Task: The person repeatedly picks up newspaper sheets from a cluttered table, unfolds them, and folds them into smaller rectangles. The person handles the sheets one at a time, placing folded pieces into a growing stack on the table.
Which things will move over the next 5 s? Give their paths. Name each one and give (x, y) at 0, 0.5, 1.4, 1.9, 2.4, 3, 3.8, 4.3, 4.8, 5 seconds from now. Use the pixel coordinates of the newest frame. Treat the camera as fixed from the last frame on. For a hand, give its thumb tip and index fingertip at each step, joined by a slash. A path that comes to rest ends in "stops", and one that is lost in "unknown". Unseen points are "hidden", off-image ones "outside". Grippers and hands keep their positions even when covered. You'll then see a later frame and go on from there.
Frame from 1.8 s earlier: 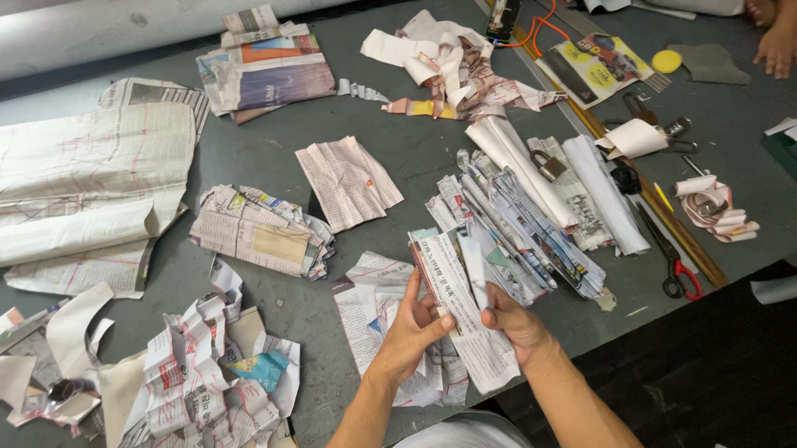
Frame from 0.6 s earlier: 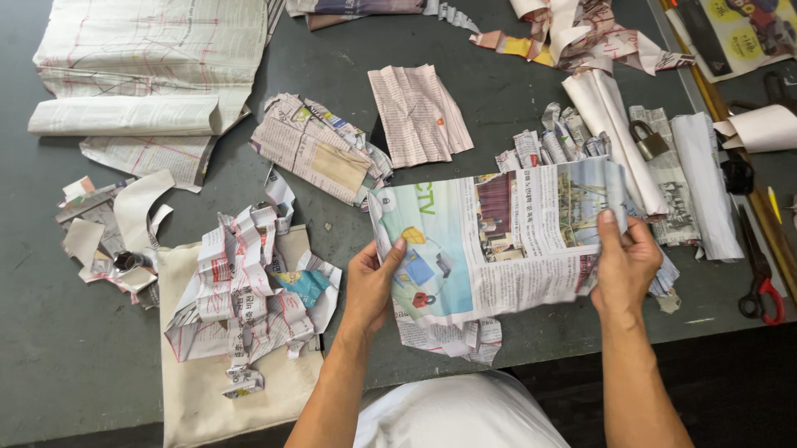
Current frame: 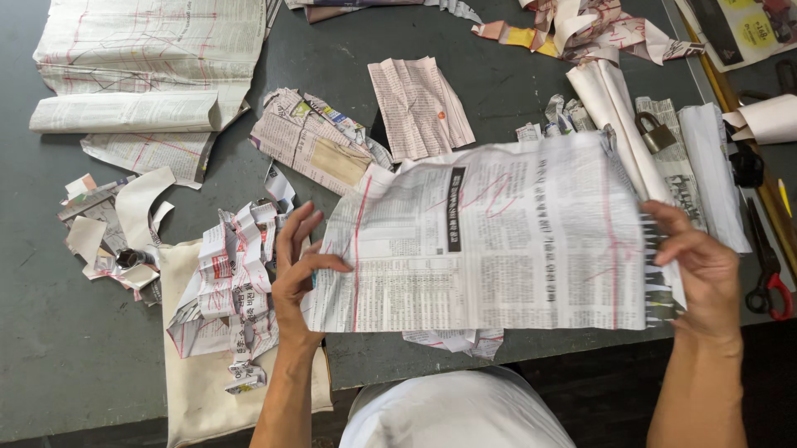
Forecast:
newspaper sheet with black banner and red lines: (488, 239) (459, 248) (477, 239) (484, 236) (479, 223) (425, 216) (431, 214) (389, 236) (402, 189) (416, 210)
left hand: (347, 279)/(342, 272) (333, 302)/(345, 276) (343, 299)/(335, 268) (364, 317)/(355, 286) (367, 321)/(369, 307) (320, 335)/(306, 305) (239, 320)/(224, 304) (293, 155)/(275, 146) (298, 164)/(280, 153) (282, 177)/(253, 158)
right hand: (653, 254)/(658, 263) (582, 250)/(586, 233) (612, 213)/(615, 203) (637, 182)/(624, 181) (636, 139)/(623, 145) (570, 140)/(563, 110) (561, 79)/(552, 80) (591, 62)/outside (482, 183)/(478, 170) (485, 184)/(485, 172)

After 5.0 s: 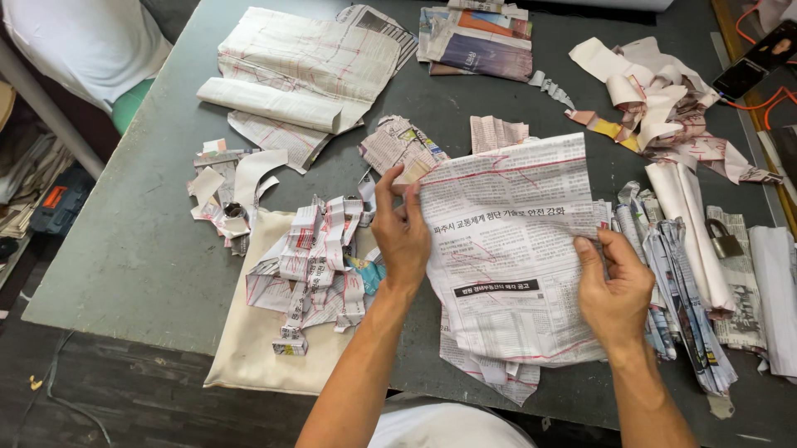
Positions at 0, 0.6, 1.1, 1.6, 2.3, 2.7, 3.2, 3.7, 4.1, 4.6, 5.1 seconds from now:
newspaper sheet with black banner and red lines: (513, 246) (508, 254) (523, 252) (532, 246) (517, 237) (514, 230) (479, 209) (329, 268) (339, 268) (346, 261) (386, 260)
newspaper sheet with green group photo: hidden hidden hidden hidden hidden hidden hidden hidden hidden (599, 271) (615, 260)
folded newspaper bundle with small portraits: (606, 313) (606, 313) (606, 313) (606, 313) (606, 313) (606, 313) (606, 313) (606, 313) (606, 313) (606, 313) (690, 233)
left hand: (415, 189)/(399, 169) (422, 206)/(432, 206) (452, 246)/(462, 253) (460, 263)/(463, 272) (424, 266)/(436, 267) (430, 292)/(433, 292) (399, 300)/(396, 286) (306, 289)/(281, 268) (373, 274)/(351, 242) (384, 281)/(366, 236) (596, 286)/(583, 283)
right hand: (579, 244)/(580, 234) (579, 241)/(581, 236) (590, 249)/(591, 245) (597, 246)/(596, 243) (576, 246)/(575, 244) (575, 235)/(576, 234) (539, 218)/(539, 217) (378, 246)/(391, 232) (413, 250)/(415, 229) (602, 300)/(627, 287) (612, 298)/(622, 293)

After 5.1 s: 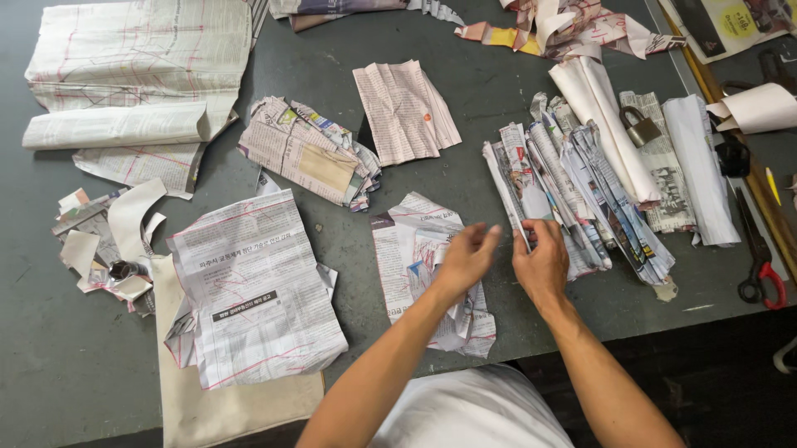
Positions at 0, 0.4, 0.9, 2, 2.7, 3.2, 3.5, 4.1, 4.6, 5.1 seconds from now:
newspaper sheet with green group photo: (508, 193) (509, 206) (510, 214) (507, 216) (506, 224) (506, 236) (504, 239) (498, 239) (504, 236) (504, 236)
folded newspaper bundle with small portraits: (526, 193) (560, 185) (546, 195) (538, 207) (536, 214) (537, 228) (534, 230) (521, 226) (531, 223) (531, 223)
left hand: (495, 229)/(486, 225) (502, 229)/(501, 225) (503, 232)/(496, 233) (507, 232)/(500, 233) (516, 223)/(502, 228) (494, 242)/(490, 236) (485, 248)/(478, 245) (419, 256)/(407, 233) (338, 297)/(299, 275) (336, 321)/(334, 297)
right hand: (514, 234)/(523, 226) (522, 232)/(539, 206) (529, 221)/(544, 199) (508, 249)/(519, 216) (507, 260)/(504, 240) (515, 241)/(520, 217) (520, 236)/(519, 215) (522, 228)/(518, 218) (704, 179)/(702, 169) (754, 183)/(765, 132)

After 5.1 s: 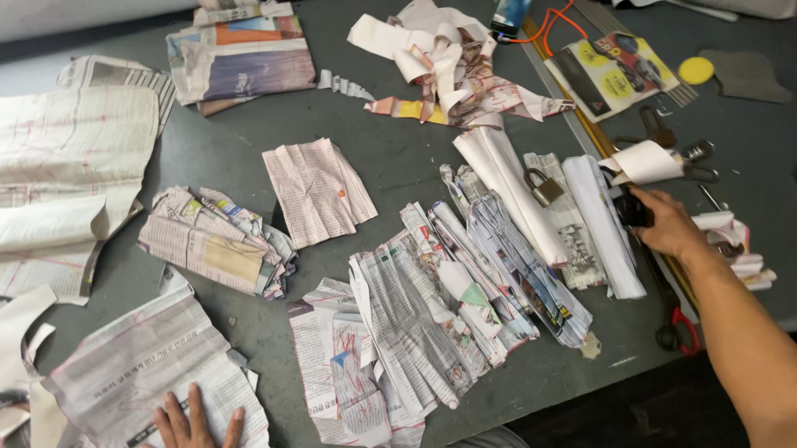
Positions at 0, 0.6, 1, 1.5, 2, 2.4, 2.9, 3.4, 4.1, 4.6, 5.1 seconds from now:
newspaper sheet with green group photo: (405, 324) (405, 324) (405, 324) (405, 324) (405, 324) (405, 324) (405, 324) (405, 324) (405, 324) (405, 324) (411, 271)
folded newspaper bundle with small portraits: (430, 309) (430, 309) (430, 309) (430, 309) (430, 309) (430, 309) (430, 309) (430, 309) (430, 309) (430, 309) (440, 268)
shiny metal socket weight: (699, 151) (699, 151) (699, 151) (699, 151) (699, 151) (699, 151) (601, 148) (488, 146) (221, 377) stops
left hand: (246, 418)/(240, 393) (214, 415)/(169, 389) (194, 423)/(157, 390) (230, 427)/(216, 403) (247, 380)/(243, 363) (300, 394)/(293, 381) outside (224, 434)/(195, 427) outside/(204, 433) (354, 333)/(349, 311) (405, 301)/(394, 280)
right hand: (630, 230)/(630, 185) (623, 214)/(638, 185) (584, 228)/(591, 206) (549, 259)/(547, 242) (725, 258)/(725, 244) (715, 147)/(737, 122) unknown

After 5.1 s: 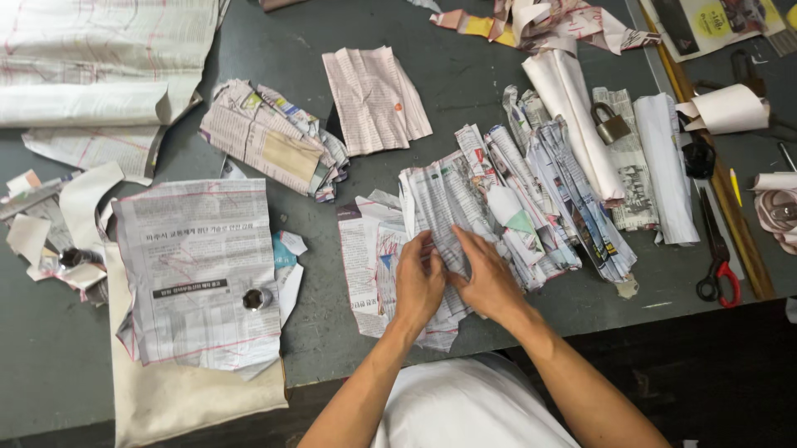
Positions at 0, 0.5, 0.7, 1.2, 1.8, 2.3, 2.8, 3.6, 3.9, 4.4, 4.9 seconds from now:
newspaper sheet with green group photo: (446, 224) (549, 200) (573, 197) (604, 196) (437, 248) (398, 250) (421, 232) (442, 241) (449, 232) (456, 234) (418, 187)
folded newspaper bundle with small portraits: (476, 224) (471, 238) (468, 242) (470, 243) (437, 249) stops
left hand: (436, 251)/(428, 230) (506, 238)/(487, 219) (528, 239)/(499, 214) (526, 236)/(506, 215) (378, 244)/(366, 220) (318, 243)/(304, 225) (334, 240)/(312, 215) (329, 226)/(340, 233) (326, 227)/(336, 234) (345, 230)/(348, 242) (288, 237)/(312, 248)
right hand: (451, 274)/(459, 229) (584, 223)/(576, 200) (630, 198)/(618, 174) (658, 189)/(643, 170) (460, 247)/(465, 218) (473, 244)/(488, 221) (512, 187)/(510, 188) (527, 193)/(538, 171) (551, 161)/(549, 152) (569, 135)/(572, 117) (527, 209)/(519, 191)

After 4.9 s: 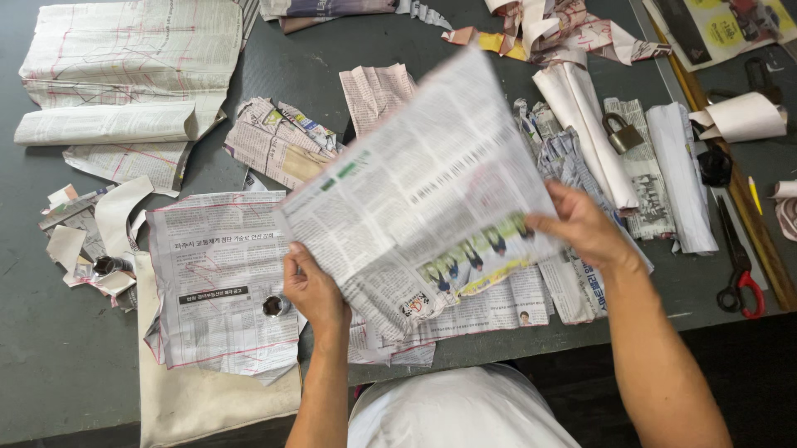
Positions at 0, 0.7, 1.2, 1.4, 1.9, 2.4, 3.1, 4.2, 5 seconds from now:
newspaper sheet with green group photo: (423, 199) (474, 174) (471, 181) (395, 172) (166, 263) (171, 289) (200, 281) (212, 287) (228, 257)
folded newspaper bundle with small portraits: (511, 296) (511, 296) (511, 296) (511, 296) (511, 296) (511, 296) (511, 296) (511, 296) (467, 237)
shiny metal socket weight: (275, 306) (275, 306) (275, 306) hidden hidden hidden hidden (266, 297) (300, 282)
left hand: (298, 250)/(322, 260) (405, 271)/(373, 241) (361, 266)/(362, 256) (260, 238)/(254, 225) (213, 387)/(186, 372) (254, 387)/(221, 382) (267, 333)/(228, 307) (273, 331)/(253, 309) (381, 251)/(368, 242)
right hand: (532, 219)/(525, 202) (577, 187)/(571, 182) (594, 170)/(594, 159) (517, 146)/(524, 128) (265, 176)/(262, 153) (263, 164)/(258, 156) (301, 279)/(294, 273) (273, 319)/(251, 297) (527, 272)/(536, 253)

